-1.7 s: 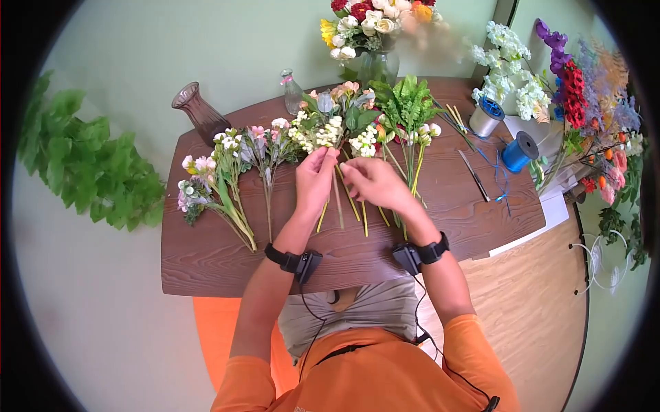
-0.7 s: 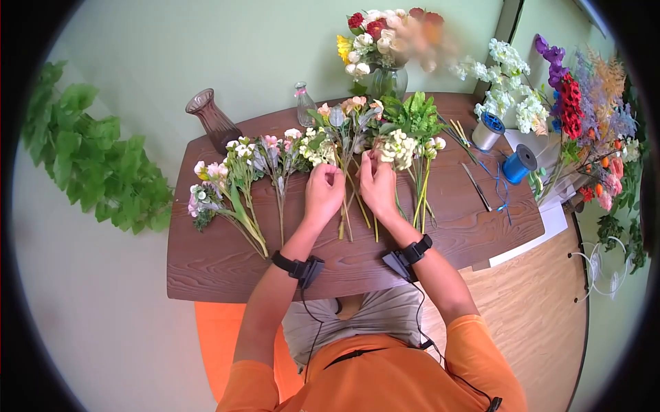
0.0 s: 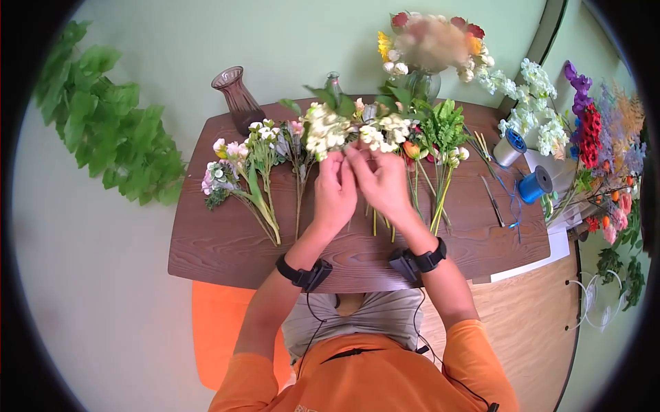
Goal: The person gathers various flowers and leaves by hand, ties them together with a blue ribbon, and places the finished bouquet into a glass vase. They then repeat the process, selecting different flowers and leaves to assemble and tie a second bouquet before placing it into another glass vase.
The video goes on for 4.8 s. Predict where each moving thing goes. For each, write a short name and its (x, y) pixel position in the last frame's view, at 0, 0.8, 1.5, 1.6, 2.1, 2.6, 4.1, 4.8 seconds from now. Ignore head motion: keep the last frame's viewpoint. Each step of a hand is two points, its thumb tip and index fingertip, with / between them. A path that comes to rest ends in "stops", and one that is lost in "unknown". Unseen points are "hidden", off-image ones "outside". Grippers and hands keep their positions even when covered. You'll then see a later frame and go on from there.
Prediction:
cream berry sprig: (325, 131) (275, 132) stops
cream berry sprig: (385, 134) (251, 153) (248, 157) stops
small white-pink bud bunch: (450, 171) (450, 171) (481, 153) (488, 150) (454, 141) hidden (451, 142) (451, 142)
mixed bouquet with sunflower: (425, 46) (425, 46) (425, 46) (425, 46) (425, 46) (425, 46) outside (398, 104)
blue ribbon piece: hidden hidden hidden hidden hidden hidden outside (388, 175)
left hand: (346, 162)/(344, 157) (279, 176)/(269, 167) (330, 201)/(327, 186) (334, 203)/(332, 188) (360, 224)/(356, 207) (415, 157)/(406, 143) (442, 92)/(406, 65) (369, 179)/(383, 174)
right hand: (353, 155)/(355, 157) (443, 182)/(455, 188) (474, 169)/(471, 175) (481, 162)/(482, 168) (454, 159)/(463, 154) (425, 85)/(443, 84) outside (389, 143)/(378, 121)

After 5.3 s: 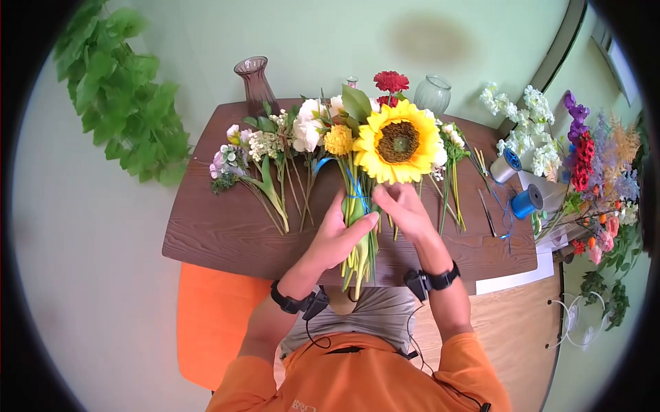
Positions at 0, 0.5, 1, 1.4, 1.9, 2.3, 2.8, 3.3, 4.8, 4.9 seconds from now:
mixed bouquet with sunflower: (369, 152) (372, 161) (366, 160) (357, 154) (363, 161) (360, 165) (364, 167) (371, 164) (351, 164) (350, 163)
blue ribbon piece: (355, 192) (358, 202) (357, 201) (382, 188) (357, 200) (362, 197) (364, 223) (367, 222) (540, 150) (537, 147)
yellow pompom flower: (338, 140) (342, 160) (335, 159) (324, 156) (329, 159) (342, 164) (332, 160) hidden (312, 161) (312, 161)
left hand: (374, 216)/(370, 193) (376, 225)/(363, 195) (373, 225)/(364, 206) (363, 220)/(357, 201) (366, 227)/(359, 198) (367, 233)/(357, 204) (365, 235)/(359, 203) (364, 236)/(362, 211) (357, 231)/(356, 207) (355, 231)/(352, 214)
right hand: (372, 191)/(366, 184) (379, 199)/(383, 191) (382, 200)/(387, 199) (432, 175)/(435, 176) (375, 211)/(376, 206) (372, 219)/(364, 204) (373, 239)/(377, 229) (381, 228)/(390, 229) (551, 144)/(544, 144) (549, 145)/(543, 144)

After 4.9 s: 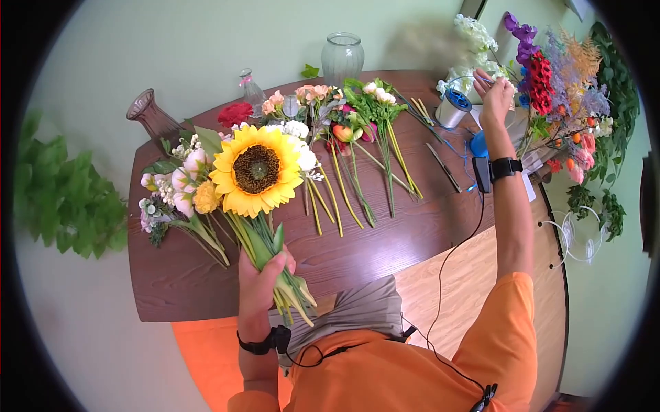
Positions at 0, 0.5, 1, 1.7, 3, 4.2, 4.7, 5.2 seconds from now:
mixed bouquet with sunflower: (244, 185) (251, 186) (247, 185) (256, 186) (260, 121) (288, 124) (294, 120) (292, 111)
blue ribbon piece: (485, 80) (468, 164) (452, 145) (459, 155) (468, 170) stops
yellow tulip: hidden hidden hidden hidden (230, 100) (218, 144) (251, 139) (251, 139)
pale pink ranunculus stem: hidden hidden hidden hidden hidden (246, 153) (267, 183) (273, 196)
dusty pink tulip: hidden hidden hidden hidden (267, 122) (278, 143) (279, 142) (275, 130)
yellow pompom flower: (207, 197) (211, 195) (207, 200) (213, 200) (275, 95) (293, 97) (300, 97) (296, 85)
left hand: (281, 256)/(273, 237) (284, 254)/(278, 237) (281, 257)/(275, 240) (284, 258)/(278, 240) (255, 158)/(245, 146) (230, 158)/(226, 152) (268, 153)/(249, 136) (270, 178)/(257, 175)
right hand: (499, 75)/(491, 76) (494, 157)/(511, 159) (458, 124)/(459, 125) (463, 155)/(470, 167) (261, 144)/(260, 133) (292, 139)/(310, 130) (290, 146)/(306, 137) (282, 140)/(291, 128)

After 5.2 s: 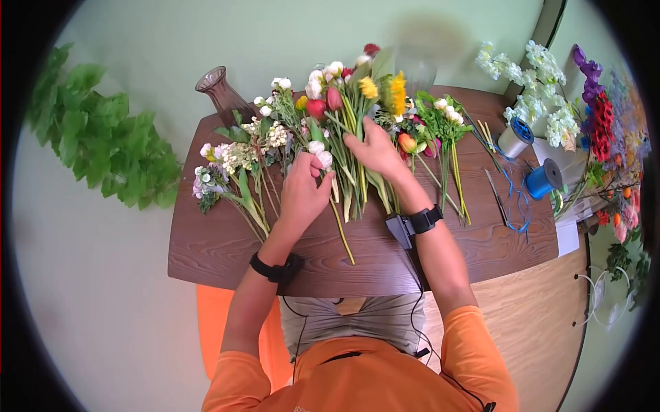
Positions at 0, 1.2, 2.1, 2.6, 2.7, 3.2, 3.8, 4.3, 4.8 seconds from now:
mixed bouquet with sunflower: (361, 113) (436, 131) (445, 136) (451, 141) stops
pale pink ranunculus stem: (328, 191) (321, 204) stops
orange tulip: hidden (366, 153) (370, 117) (361, 124) (360, 125) (366, 124) (362, 134) (364, 139) (357, 148)
dusty pink tulip: (341, 129) hidden (404, 168) (404, 168) (404, 168) (408, 162) (408, 167) (400, 169) (398, 169)
yellow pompom flower: (368, 89) (467, 139) (482, 146) (488, 140) (495, 145) (490, 175) stops
left hand: (329, 173)/(316, 167) (368, 147)/(360, 169) (378, 104)/(367, 119) (367, 116)/(365, 127) (367, 118)/(366, 128) (376, 114)/(386, 117) (370, 125)/(381, 127) (371, 133)/(381, 129) (362, 139)/(373, 135)
right hand: (346, 139)/(358, 130) (438, 152)/(456, 159) (445, 149)/(461, 166) (459, 144)/(470, 149) (473, 139)/(486, 146) (423, 157)/(427, 180) (408, 172)/(407, 166) (404, 159)/(403, 151) (405, 146)/(402, 136)

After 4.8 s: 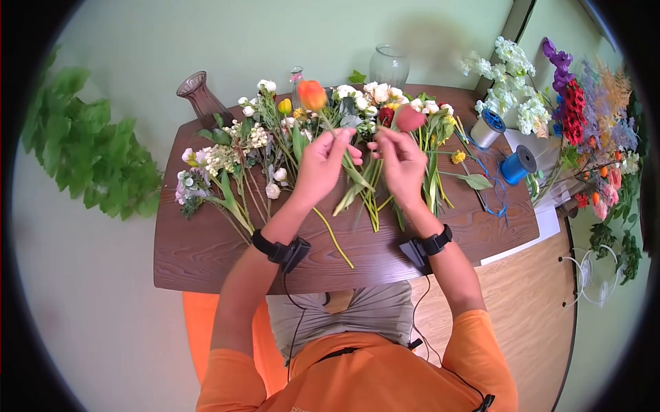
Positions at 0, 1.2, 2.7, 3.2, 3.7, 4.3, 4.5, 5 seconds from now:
pale pink ranunculus stem: (302, 204) (302, 204) (302, 204) (302, 204) (298, 211) (266, 199) (286, 156) (297, 132)
orange tulip: (336, 144) (316, 177) (292, 107) (325, 124) stops
dusty pink tulip: (379, 154) (371, 149) (374, 171) (385, 177) (382, 181) (371, 190) (367, 200) (365, 187)
left hand: (342, 134)/(352, 130) (328, 173)/(330, 165) (318, 89)/(318, 98) (320, 169)/(304, 179) (312, 227)/(304, 234) (294, 234)/(286, 237) (304, 177)/(295, 178) (367, 185)/(364, 189)
right hand: (383, 139)/(379, 130) (381, 137)/(379, 128) (380, 145)/(373, 134) (390, 140)/(381, 132) (380, 146)/(370, 139) (366, 158)/(354, 150) (361, 167)/(347, 162) (372, 152)/(361, 142)

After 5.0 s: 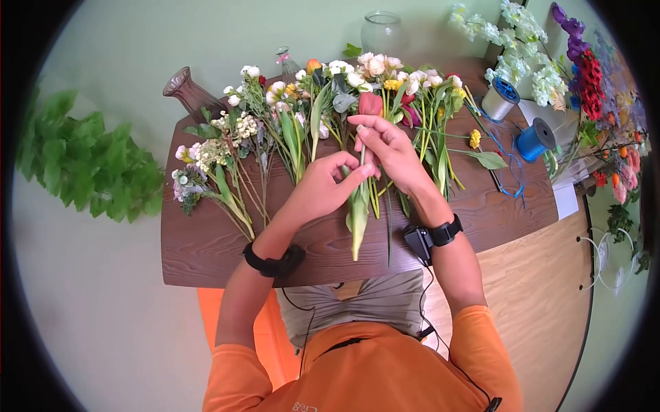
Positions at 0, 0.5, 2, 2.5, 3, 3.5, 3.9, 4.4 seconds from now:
dusty pink tulip: (362, 170) (343, 174) (311, 125) stops
yellow pompom flower: (474, 139) (474, 139) (474, 139) (506, 126) (563, 152) (484, 31) (428, 37) (404, 82)
red flower with leafy stem: (485, 159) (485, 159) (485, 159) (487, 164) (523, 126) (468, 27) (423, 28) (404, 67)
left hand: (361, 169)/(359, 173) (340, 172)/(344, 179) (405, 204)/(395, 196) (464, 160)/(461, 156) (496, 134)/(492, 129) (470, 50)/(463, 54) (379, 84)/(374, 78) (387, 180)/(380, 177)
right hand: (363, 131)/(351, 121) (363, 141)/(376, 159) (499, 164)/(504, 190) (498, 179)/(497, 183) (525, 189)/(516, 187) (479, 108)/(458, 108) (428, 94)/(416, 103) (431, 147)/(452, 149)

